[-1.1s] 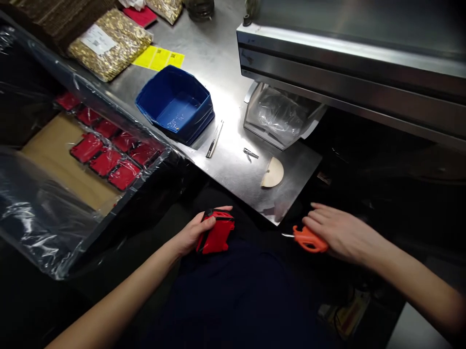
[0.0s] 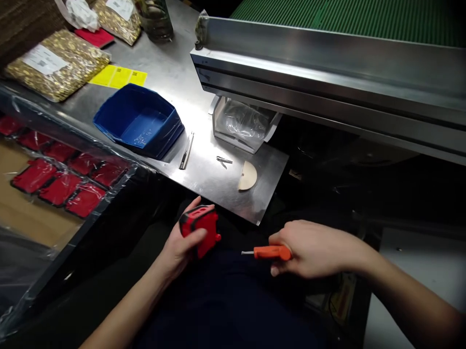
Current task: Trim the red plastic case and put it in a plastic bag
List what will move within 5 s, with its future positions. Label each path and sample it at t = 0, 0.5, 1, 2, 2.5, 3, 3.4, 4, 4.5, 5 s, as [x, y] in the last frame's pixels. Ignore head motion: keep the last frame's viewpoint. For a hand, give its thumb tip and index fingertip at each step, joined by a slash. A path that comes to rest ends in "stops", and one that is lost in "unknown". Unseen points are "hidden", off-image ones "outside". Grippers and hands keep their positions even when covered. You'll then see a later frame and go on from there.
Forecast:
red plastic case with black trim: [200, 230] [224, 230] [223, 243] [260, 203] [256, 199] stops
orange-handled trimming tool: [270, 253] [277, 246] [287, 181] [294, 176] stops
clear plastic bag: hidden hidden hidden hidden hidden [243, 124] [269, 154] [277, 177] [265, 182] [255, 189]
left hand: [207, 231]/[201, 200] [229, 252]/[229, 205] [224, 228]/[229, 222] [243, 147]/[241, 153] [248, 117]/[239, 118] [243, 117]/[241, 125] [267, 144]/[260, 156] [264, 176]/[268, 175] [255, 187]/[253, 191] unknown
right hand: [273, 274]/[289, 264] [287, 250]/[289, 248] [292, 180]/[285, 175] [265, 203]/[263, 202] [280, 207]/[271, 216] unknown

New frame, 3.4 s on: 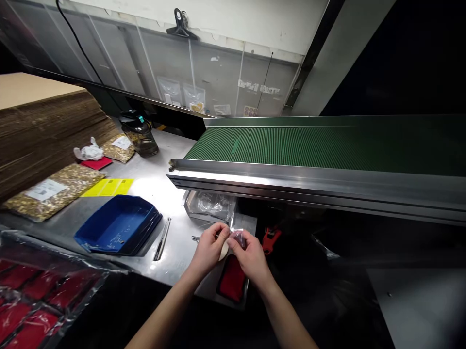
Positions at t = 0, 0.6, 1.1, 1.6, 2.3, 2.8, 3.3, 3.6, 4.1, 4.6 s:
red plastic case with black trim: [232, 279] [232, 279] [232, 279] [232, 279] [278, 282] [245, 314] [257, 297] [251, 302] [254, 291] [245, 294]
clear plastic bag: [234, 234] [246, 252] [237, 260] [231, 269] [224, 281] [248, 283] [249, 275] [239, 279] [248, 275] [239, 277]
left hand: [229, 227]/[228, 236] [235, 254]/[237, 252] [228, 268]/[227, 274] unknown
right hand: [227, 239]/[229, 238] [250, 262]/[259, 275] [238, 245]/[245, 269] [237, 310]/[236, 325] [282, 298]/[287, 293] [254, 335]/[253, 327] [267, 311]/[268, 306] [256, 324]/[259, 312] [261, 307]/[258, 297] [246, 308]/[241, 293]

